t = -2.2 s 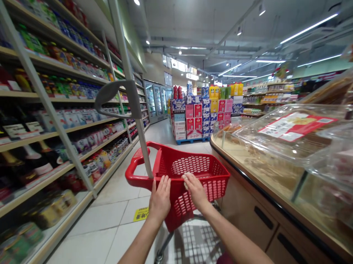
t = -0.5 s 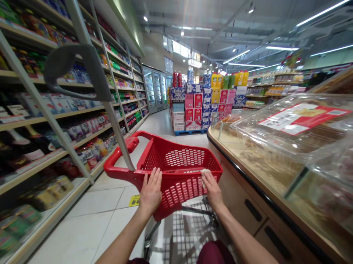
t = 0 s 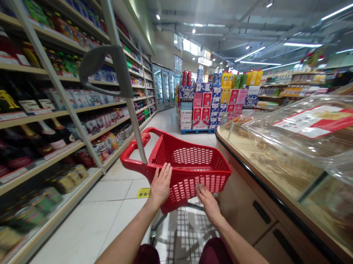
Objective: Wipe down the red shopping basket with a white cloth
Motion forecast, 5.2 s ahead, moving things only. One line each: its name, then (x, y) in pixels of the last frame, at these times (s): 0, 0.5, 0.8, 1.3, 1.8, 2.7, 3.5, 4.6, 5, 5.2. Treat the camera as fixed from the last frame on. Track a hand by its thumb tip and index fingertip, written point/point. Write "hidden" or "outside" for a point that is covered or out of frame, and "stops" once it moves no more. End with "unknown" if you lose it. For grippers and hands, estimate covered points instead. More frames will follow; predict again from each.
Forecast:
red shopping cart with flag pole: (182, 170) (180, 169) (181, 170) (180, 169) (179, 168) (182, 166) (180, 165) (175, 160) (171, 160) (164, 161)
white cloth: (199, 189) (188, 185) (184, 193) (164, 177) (156, 166) (205, 169) (194, 164) (193, 155) (194, 155) (165, 159)
left hand: (166, 183)/(171, 168) (160, 185)/(165, 169) (155, 183)/(160, 167) (138, 181)/(142, 161) (140, 181)/(143, 163) (172, 182)/(176, 168) (139, 166)/(141, 158) (171, 164)/(172, 155) (168, 154)/(168, 149) (161, 153)/(164, 150)
right hand: (202, 191)/(194, 185) (193, 192)/(186, 186) (185, 193)/(178, 188) (168, 188)/(160, 181) (161, 177)/(154, 170) (214, 176)/(208, 168) (197, 170)/(190, 161) (198, 160)/(191, 155) (194, 158)/(186, 154) (171, 162)/(164, 152)

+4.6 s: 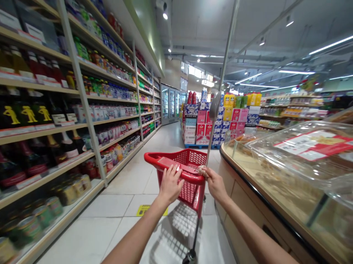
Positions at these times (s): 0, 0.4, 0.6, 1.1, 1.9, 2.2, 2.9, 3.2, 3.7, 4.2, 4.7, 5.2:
red shopping cart with flag pole: (185, 175) (181, 174) (176, 175) (172, 176) (178, 176) (175, 177) (181, 178) (182, 178) stops
white cloth: (202, 170) (203, 170) (177, 173) (170, 168) (180, 169) (190, 173) (162, 168) (179, 172) (184, 170) (183, 167) (187, 172) (185, 172)
left hand: (181, 178)/(182, 170) (179, 168)/(178, 163) (173, 167)/(176, 164) (168, 172)/(170, 164) (179, 172)/(180, 165) (187, 176)/(189, 169) (168, 171)/(169, 165) (179, 174)/(181, 167) (190, 174)/(189, 166) (189, 174)/(192, 167) (181, 175)/(184, 168) (178, 176)/(182, 168)
right hand: (207, 176)/(200, 170) (203, 174)/(196, 169) (183, 176)/(177, 166) (191, 175)/(191, 162) (204, 173)/(202, 164) (201, 174)/(200, 166) (211, 176)/(208, 169) (213, 176)/(209, 169) (214, 177)/(211, 169) (215, 177)/(212, 167) (204, 176)/(200, 171) (205, 177)/(200, 173)

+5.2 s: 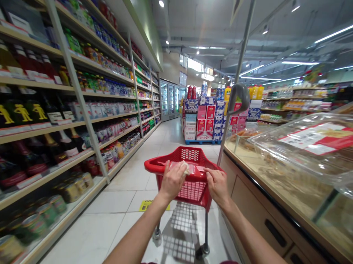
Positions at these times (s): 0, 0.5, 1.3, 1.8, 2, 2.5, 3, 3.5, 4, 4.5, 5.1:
white cloth: (185, 169) (176, 164) (170, 163) (166, 166) (181, 167) (173, 161) (193, 165) (202, 170) (172, 163) (166, 162) (176, 170)
left hand: (178, 173)/(182, 165) (184, 170)/(186, 163) (178, 168)/(181, 161) (170, 173)/(173, 164) (175, 173)/(179, 165) (179, 166)/(182, 159) (193, 167)/(197, 164) (190, 171)/(196, 166) (174, 169)/(179, 161) (167, 167)/(171, 159) (175, 173)/(179, 167)
right hand: (207, 173)/(202, 170) (208, 175)/(203, 168) (211, 173)/(207, 164) (206, 173)/(202, 165) (202, 174)/(198, 167) (210, 174)/(207, 165) (216, 171)/(215, 160) (211, 169)/(209, 160) (200, 169)/(196, 162) (197, 171)/(193, 166) (207, 170)/(204, 166)

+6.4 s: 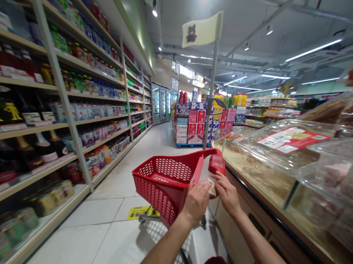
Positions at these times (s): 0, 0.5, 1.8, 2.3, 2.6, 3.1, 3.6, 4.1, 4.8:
red shopping cart with flag pole: (174, 183) (176, 195) (179, 201) (178, 200) (181, 197) (185, 200) (185, 197) stops
white cloth: (211, 187) (206, 190) (157, 196) (147, 194) (159, 194) (188, 191) (228, 188) (230, 188) (243, 180)
left hand: (200, 192)/(204, 183) (200, 194)/(205, 186) (156, 201)/(161, 192) (147, 200)/(152, 190) (164, 200)/(168, 189) (185, 195)/(189, 185) (219, 192)/(223, 184) (219, 194)/(225, 186) (187, 199)/(188, 185)
right hand: (216, 184)/(211, 186) (227, 187)/(223, 187) (234, 188)/(231, 188) (226, 188)/(224, 188) (236, 187)/(231, 184) (241, 188)/(235, 180) (253, 187)/(248, 177) (252, 186)/(247, 176) (241, 196)/(233, 188)

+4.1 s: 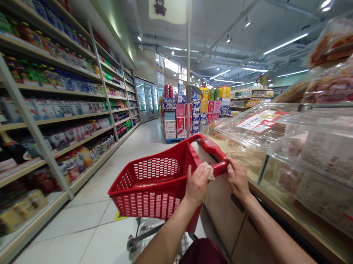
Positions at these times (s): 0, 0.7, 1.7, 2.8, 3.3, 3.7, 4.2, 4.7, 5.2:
white cloth: (210, 172) (221, 161) (197, 196) (192, 176) (196, 172) (190, 190) (195, 179) (177, 178) (153, 206)
left hand: (199, 179)/(205, 170) (169, 189)/(170, 175) (195, 202)/(193, 203) (144, 199)/(146, 183) (143, 201)/(147, 184) (145, 203)/(150, 185) (147, 202)/(152, 185) (138, 204)/(144, 185) (110, 214)/(120, 194)
right hand: (230, 166)/(225, 158) (219, 177)/(211, 170) (200, 195)/(196, 190) (195, 193)/(186, 190) (197, 192)/(187, 188) (201, 192)/(191, 189) (196, 192)/(188, 186) (180, 197)/(172, 192) (154, 213)/(145, 210)

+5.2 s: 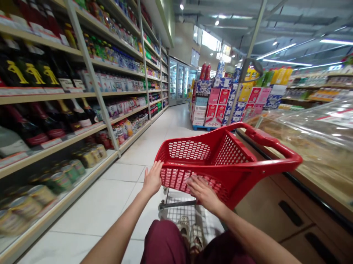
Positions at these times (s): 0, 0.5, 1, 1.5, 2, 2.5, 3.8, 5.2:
white cloth: (194, 181) (169, 183) (183, 169) (202, 177) (214, 181) (233, 165) (249, 158) (232, 164)
left hand: (157, 176)/(163, 162) (152, 177)/(156, 158) (163, 176)/(168, 162) (178, 177)/(185, 163) (187, 178)/(194, 163) (202, 177)/(209, 162) (205, 177)/(212, 162) (208, 181)/(215, 165)
right hand: (194, 187)/(186, 183) (166, 189)/(161, 184) (183, 185)/(177, 178) (200, 187)/(194, 180) (211, 190)/(205, 183) (234, 185)/(226, 177) (262, 164)/(252, 157) (237, 168)/(228, 162)

